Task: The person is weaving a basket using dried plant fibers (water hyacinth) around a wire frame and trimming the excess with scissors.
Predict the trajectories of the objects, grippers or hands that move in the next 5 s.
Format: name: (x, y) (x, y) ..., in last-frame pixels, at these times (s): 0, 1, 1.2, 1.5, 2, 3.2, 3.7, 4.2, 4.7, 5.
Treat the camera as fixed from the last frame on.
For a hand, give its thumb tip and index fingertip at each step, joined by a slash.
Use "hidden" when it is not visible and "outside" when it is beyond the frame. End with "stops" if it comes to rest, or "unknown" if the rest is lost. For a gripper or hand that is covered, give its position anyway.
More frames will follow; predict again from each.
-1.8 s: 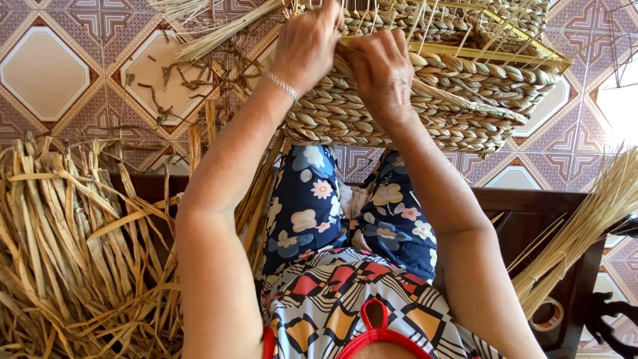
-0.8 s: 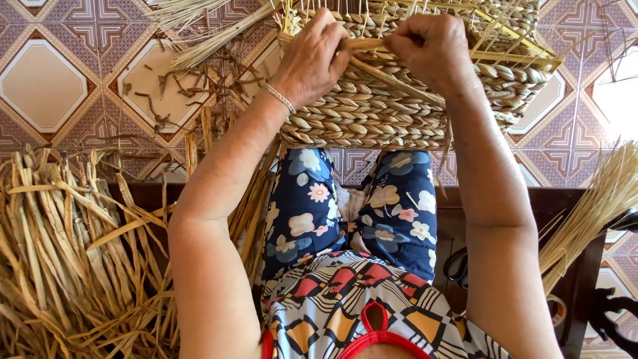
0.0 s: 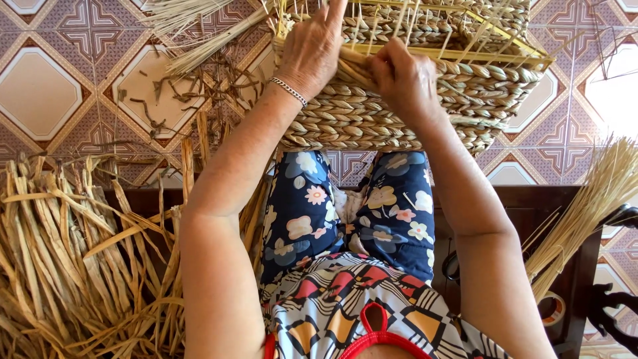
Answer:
woven basket with yellow wire frame: (407, 85) (402, 85) (399, 87) (400, 86) (400, 85) (398, 85) (391, 87) (396, 87) stops
dried water hyacinth strand: (357, 72) (393, 100) (382, 89) (440, 81) (371, 76) (409, 99) (409, 100) (389, 60) (478, 76) (469, 94)
dried water hyacinth strand: (354, 55) (360, 51) (356, 49) (353, 70) (379, 62) (403, 71) (430, 80) (408, 77) (385, 74) (388, 82)
left hand: (335, 21)/outside (359, 67)/(349, 54) (350, 47)/(348, 46) (344, 43)/(338, 52) (355, 33)/(354, 37) (360, 32)/(361, 35) (358, 36)/(365, 28) (363, 71)/(383, 52) (368, 56)/(367, 49) (370, 42)/(363, 51)
right hand: (374, 58)/(384, 61) (367, 45)/(375, 48) (359, 48)/(382, 48) (354, 50)/(380, 60) (376, 81)/(391, 76) (421, 78)/(430, 92) (473, 102)/(478, 100) (409, 45)/(418, 50) (386, 54)/(405, 44) (386, 51)/(409, 52)

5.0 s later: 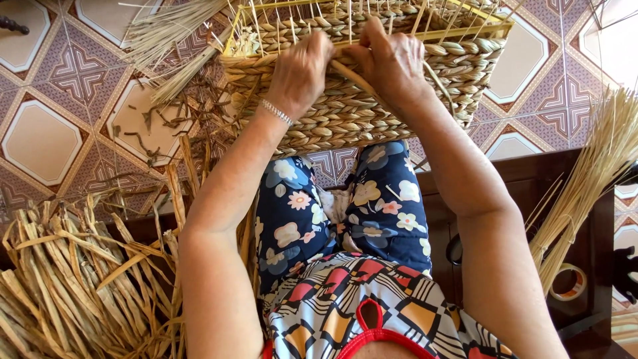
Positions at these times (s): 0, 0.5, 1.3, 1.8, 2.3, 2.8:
dried water hyacinth strand: (434, 78) (362, 72) (370, 72) (365, 57) (407, 67) (404, 71)
dried water hyacinth strand: (354, 78) (367, 57) (357, 47) (361, 70) (407, 89) (385, 80)
left hand: (330, 41)/(324, 51) (331, 26)/(335, 21) (350, 46)/(342, 41) (347, 30)/(342, 16) (343, 53)/(343, 58) (345, 53)/(343, 48)
right hand: (346, 48)/(368, 46) (372, 82)/(385, 71) (366, 34)/(385, 33) (376, 59)/(388, 61) (455, 130)/(457, 127) (460, 86)/(457, 69)

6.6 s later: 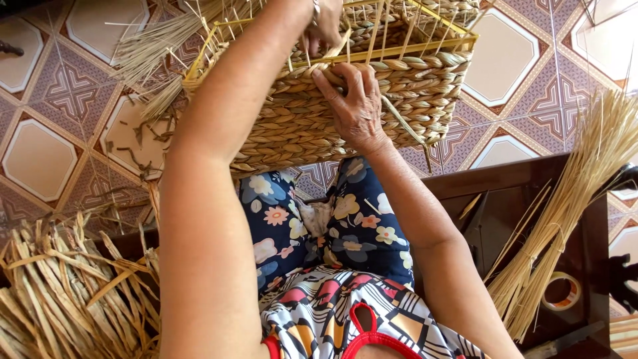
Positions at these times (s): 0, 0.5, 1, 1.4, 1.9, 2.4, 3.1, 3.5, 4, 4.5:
woven basket with yellow wire frame: (327, 88) (316, 85) (313, 86) (310, 86) (307, 89) (305, 97) (317, 93) (312, 96) (317, 100) (304, 95)
dried water hyacinth strand: (401, 118) (345, 85) (342, 88) (342, 90) (345, 99) (334, 93) (368, 91) (384, 141) (375, 131) (360, 95)
dried water hyacinth strand: (339, 45) (333, 49) (359, 59) (357, 57) (353, 54) (341, 49) hidden hidden (373, 98) (389, 60)
left hand: (353, 12)/(338, 15) (353, 51)/(354, 46) (365, 57)/(365, 50) (357, 77)/(365, 56) (343, 48)/(345, 51) (327, 56)/(329, 49) (329, 66)/(324, 69) (316, 69)/(319, 73) (322, 66)/(317, 82) (307, 67)/(309, 65)
right hand: (333, 94)/(314, 71) (362, 96)/(365, 73) (359, 106)/(365, 77) (359, 109)/(360, 82) (358, 108)/(360, 85) (364, 80)/(358, 36) (335, 23)/(340, 18) (310, 73)/(320, 69) (401, 135)/(415, 142) (467, 62)/(492, 70)

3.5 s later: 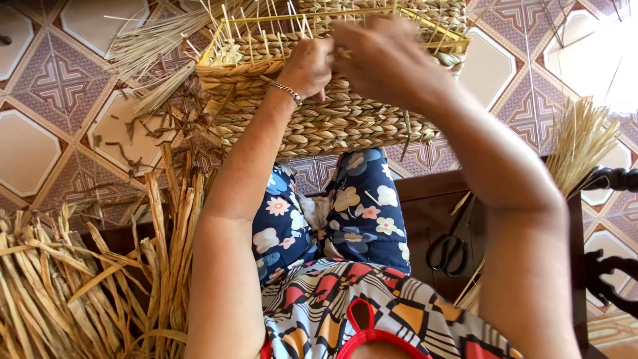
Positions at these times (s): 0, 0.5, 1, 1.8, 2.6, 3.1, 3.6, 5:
woven basket with yellow wire frame: (329, 85) (335, 87) (322, 82) (319, 83) (301, 89) (305, 89) stops
dried water hyacinth strand: (407, 128) (402, 115) (389, 78) (351, 85) (351, 85) (339, 77) (343, 56) (366, 91)
dried water hyacinth strand: hidden (394, 87) (407, 54) (392, 60) (372, 72) (345, 68) (350, 75) (362, 57)
left hand: (335, 58)/(337, 62) (343, 53)/(337, 70) (328, 54)/(329, 52) (189, 75)/(201, 80) (173, 62)/(160, 70) (314, 52)/(324, 46) (330, 59)/(326, 40) (349, 73)/(338, 71)
right hand: (338, 55)/(347, 53) (424, 122)/(434, 131) (480, 61)/(503, 71) (443, 59)/(458, 53) (407, 81)/(422, 87) (365, 80)/(369, 79) (368, 47)/(370, 50) (385, 45)/(388, 50)

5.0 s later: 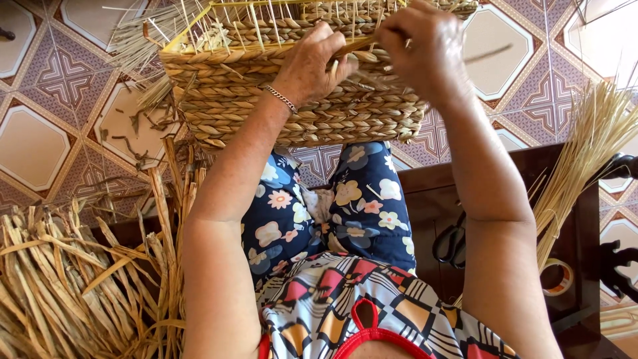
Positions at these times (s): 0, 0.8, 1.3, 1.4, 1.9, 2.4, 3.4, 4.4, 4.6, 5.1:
woven basket with yellow wire frame: (304, 75) (304, 75) (301, 77) (299, 77) (294, 80) (302, 77) (325, 73) (276, 95) (276, 95) (286, 76)
dried water hyacinth strand: (364, 80) (367, 68) (376, 54) (377, 44) (390, 101) (380, 75) hidden hidden (375, 92) (361, 68)
dried water hyacinth strand: (361, 44) (368, 54) (373, 50) (374, 49) (379, 46) (468, 59) hidden (400, 82) (400, 82) (450, 53)
long dried water hyacinth strand: hidden hidden hidden hidden hidden hidden (129, 182) (331, 96) (368, 91) (456, 80)
left hand: (348, 62)/(337, 59) (345, 22)/outside (344, 49)/(355, 37) (346, 61)/(361, 43) (369, 63)/(349, 63) (351, 49)/(346, 47) (154, 192)/(149, 192) (305, 124)/(295, 102) (316, 68)/(316, 58) (334, 44)/(333, 45)
right hand: (385, 31)/(387, 36) (389, 53)/(399, 60) (388, 56)/(404, 60) (383, 41)/(398, 42) (390, 34)/(409, 44) (372, 41)/(399, 38) (405, 45)/(421, 47) (378, 81)/(353, 76) (461, 64)/(438, 60) (369, 37)/(378, 43)

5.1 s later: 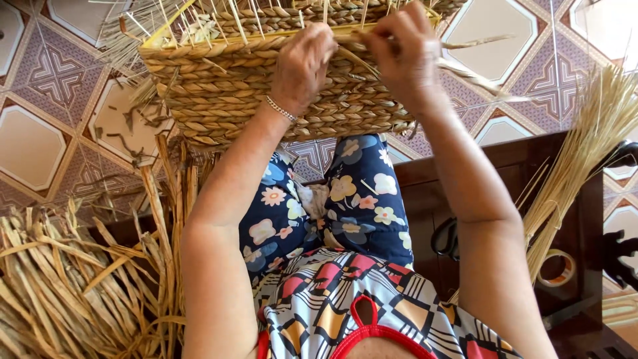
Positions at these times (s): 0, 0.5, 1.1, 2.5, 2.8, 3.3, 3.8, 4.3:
dried water hyacinth strand: (361, 62) (347, 52) (377, 48) (402, 54) (407, 58) (399, 71) (396, 74) (395, 79)
dried water hyacinth strand: (454, 45) (447, 25) (377, 22) hidden hidden hidden hidden hidden
long dried water hyacinth strand: (459, 72) (447, 42) (384, 25) (399, 42) (389, 21) (387, 26) (383, 29) (398, 42)
left hand: (333, 37)/(332, 39) (334, 24)/(332, 16) (346, 29)/(361, 21) (362, 26)/(380, 20) (371, 51)/(373, 35) (369, 33)/(370, 30) (364, 29)/(362, 39) (370, 15)/outside
right hand: (368, 30)/(379, 36) (349, 28)/(362, 28) (397, 17)/(404, 24) (418, 46)/(434, 55) (411, 4)/(421, 7) (390, 26)/(416, 14) (396, 21)/(418, 16) (398, 57)/(420, 44)

